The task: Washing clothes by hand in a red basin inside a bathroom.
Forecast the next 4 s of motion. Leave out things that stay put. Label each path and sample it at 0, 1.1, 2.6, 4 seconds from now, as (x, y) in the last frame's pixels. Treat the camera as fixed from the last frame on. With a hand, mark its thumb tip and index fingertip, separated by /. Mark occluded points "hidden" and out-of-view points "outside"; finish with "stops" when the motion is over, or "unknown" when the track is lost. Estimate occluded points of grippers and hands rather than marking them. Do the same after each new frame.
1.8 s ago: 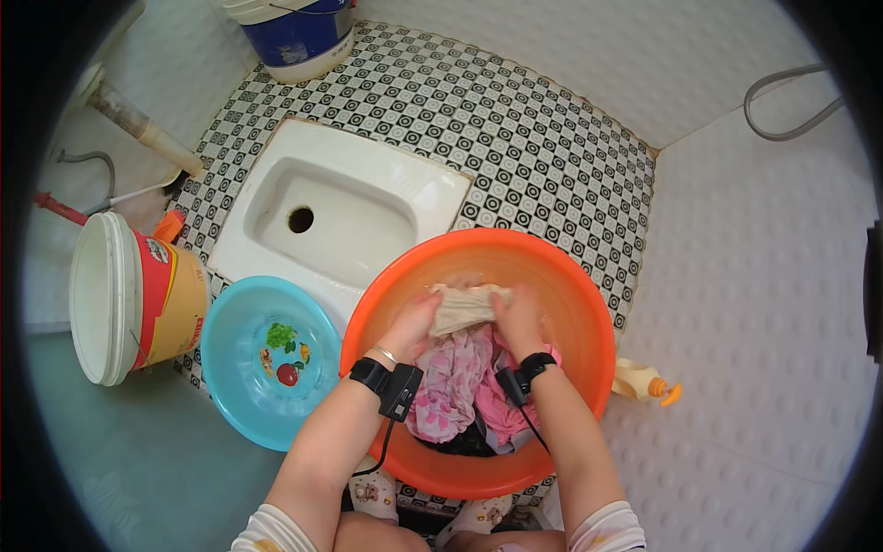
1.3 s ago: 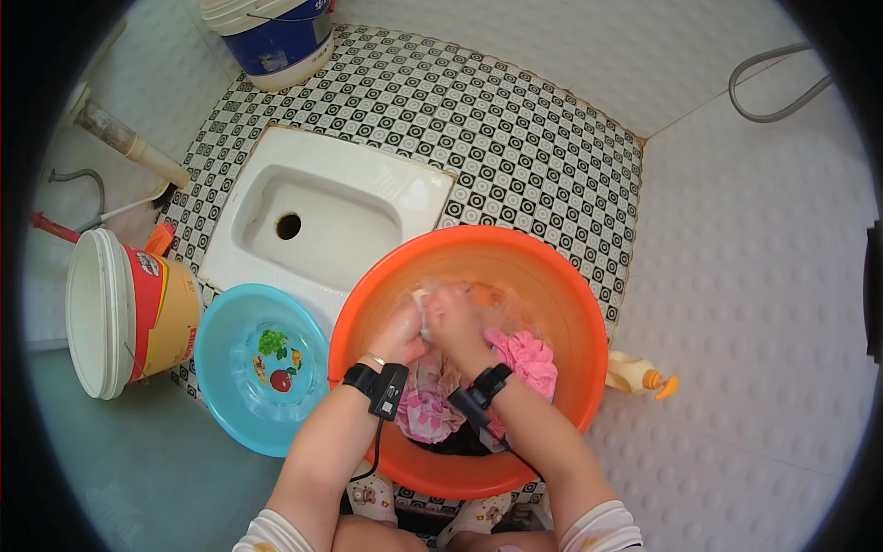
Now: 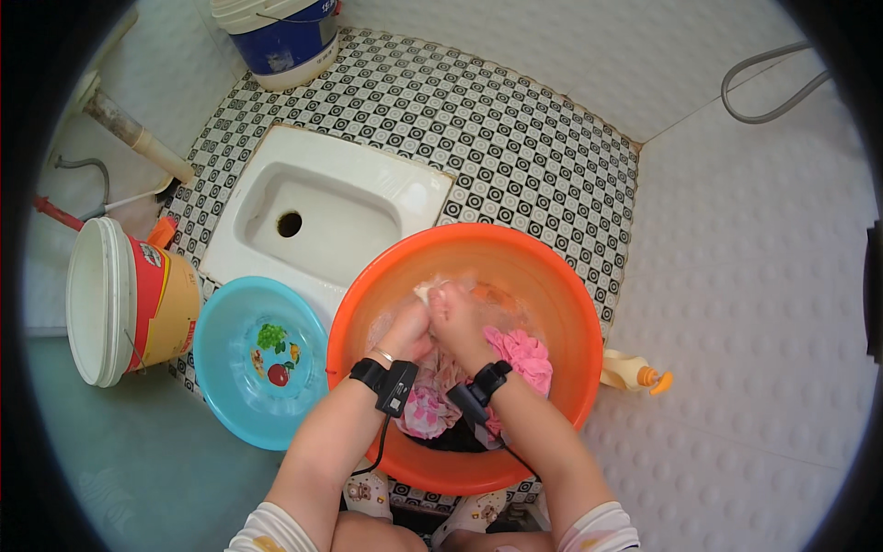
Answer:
small cream-colored garment: (426, 298) (431, 301) (441, 318) (460, 306)
right hand: (435, 294)/(437, 287) (430, 303)/(438, 292) (446, 295)/(456, 293) (484, 292)/(498, 288)

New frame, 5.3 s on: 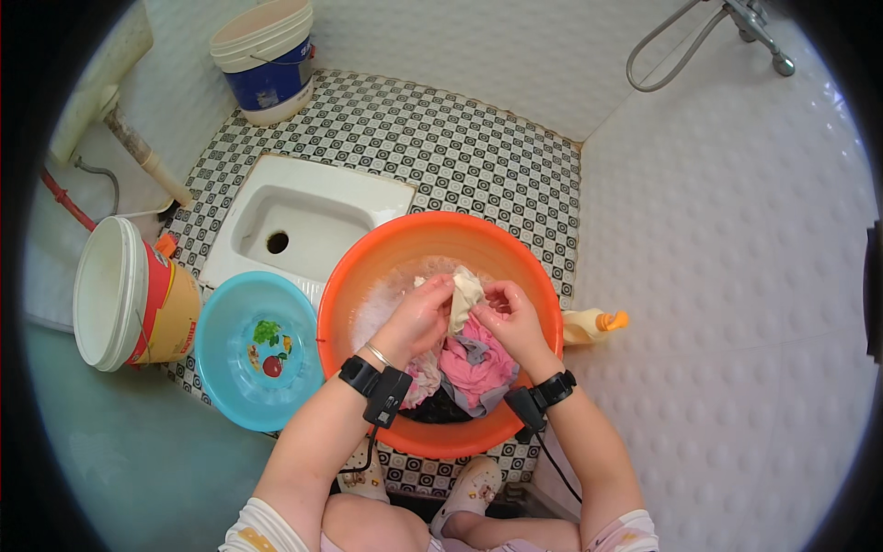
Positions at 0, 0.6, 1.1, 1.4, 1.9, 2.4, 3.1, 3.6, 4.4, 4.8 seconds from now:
small cream-colored garment: (464, 297) (469, 311) (486, 309) (477, 345) (491, 316) (525, 313) (560, 330) (529, 312) (525, 302) (478, 283)
left hand: (446, 280)/(461, 277) (448, 286)/(453, 282) (467, 312)/(470, 317) (479, 297)/(493, 305) (479, 302)/(487, 308) (507, 301)/(511, 297) (557, 316)/(561, 298) (527, 271)/(523, 269) (521, 249)/(535, 262) (475, 240)/(488, 256)
right hand: (473, 310)/(477, 298) (506, 300)/(503, 293) (497, 310)/(494, 295) (473, 309)/(478, 310) (514, 307)/(513, 305) (546, 296)/(545, 297) (571, 300)/(569, 298) (548, 295)/(546, 290) (541, 268)/(536, 257) (485, 256)/(489, 251)

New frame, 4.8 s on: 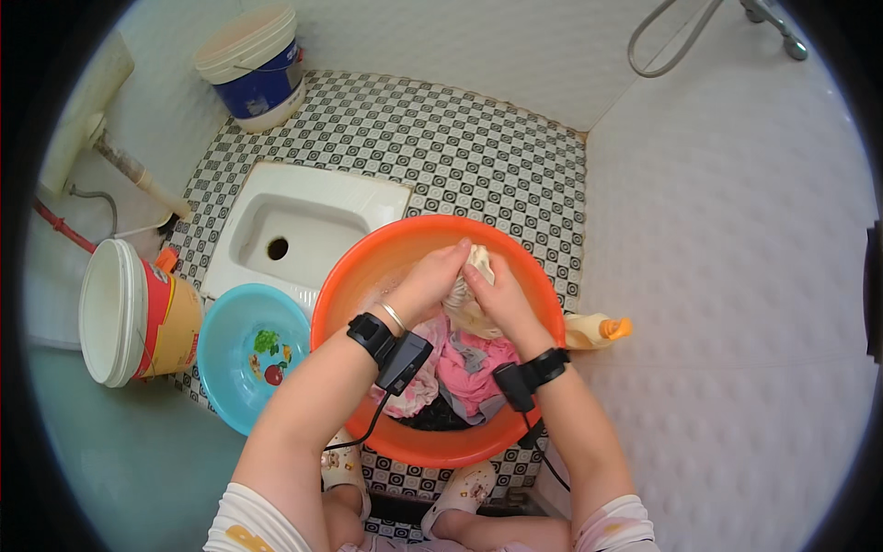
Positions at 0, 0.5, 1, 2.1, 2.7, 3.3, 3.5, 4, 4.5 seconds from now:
small cream-colored garment: (470, 293) (446, 295) (442, 297) (448, 296) (454, 294) (478, 294) (453, 296) (430, 307) (411, 310)
left hand: (465, 247)/(481, 262) (419, 271)/(424, 277) (436, 284)/(453, 283) (453, 274)/(462, 279) (457, 265)/(463, 277) (466, 268)/(475, 274) (462, 274)/(479, 284) (396, 303)/(398, 297) (398, 295)/(407, 294)
right hand: (476, 264)/(481, 257) (478, 316)/(485, 295) (448, 302)/(451, 283) (489, 273)/(473, 272) (479, 279)/(467, 283) (503, 274)/(495, 278) (461, 289)/(464, 295) (450, 286)/(465, 282) (410, 289)/(416, 278)

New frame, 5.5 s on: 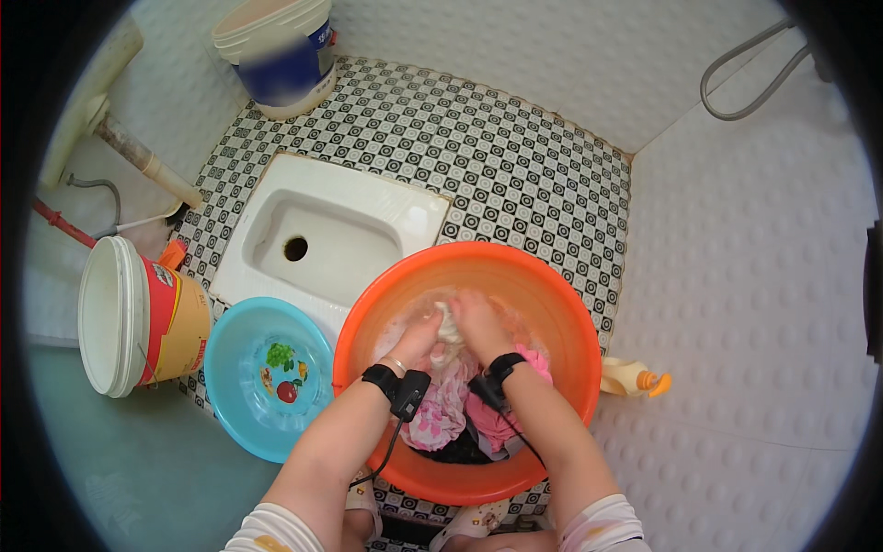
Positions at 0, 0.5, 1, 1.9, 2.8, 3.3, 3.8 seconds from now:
small cream-colored garment: (447, 330) (405, 319) (436, 326) (438, 338) (469, 367) (485, 334) (470, 337)
left hand: (438, 314)/(448, 316) (415, 309)/(429, 309) (429, 313)/(444, 316) (434, 311)/(448, 313) (478, 318)/(494, 332) (462, 296)/(477, 296) (484, 317)/(496, 330)
right hand: (451, 305)/(458, 304) (410, 317)/(412, 308) (440, 315)/(443, 312) (445, 311)/(447, 312) (473, 330)/(470, 330) (522, 321)/(518, 328) (480, 341)/(485, 347)

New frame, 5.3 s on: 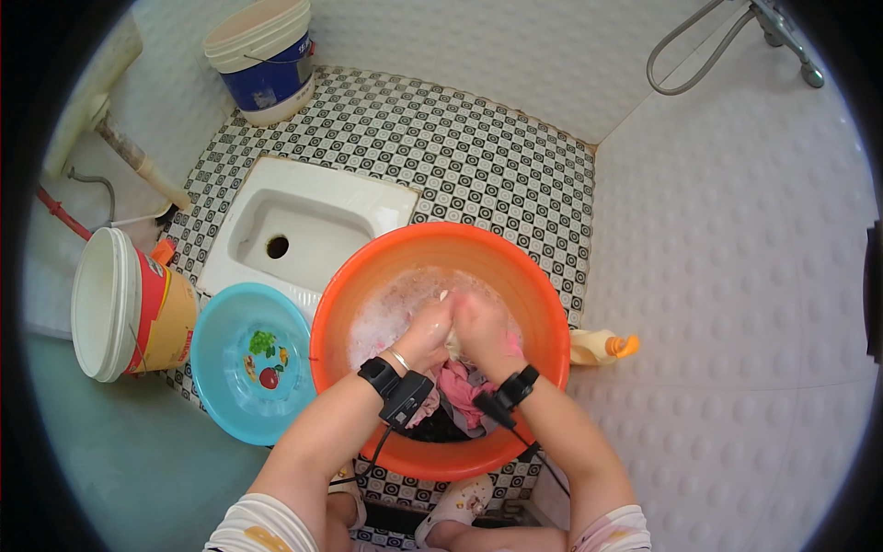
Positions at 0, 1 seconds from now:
small cream-colored garment: (451, 331) (434, 283)
left hand: (447, 290)/(464, 302) (446, 277)/(451, 275)
right hand: (451, 299)/(455, 307) (456, 287)/(445, 277)

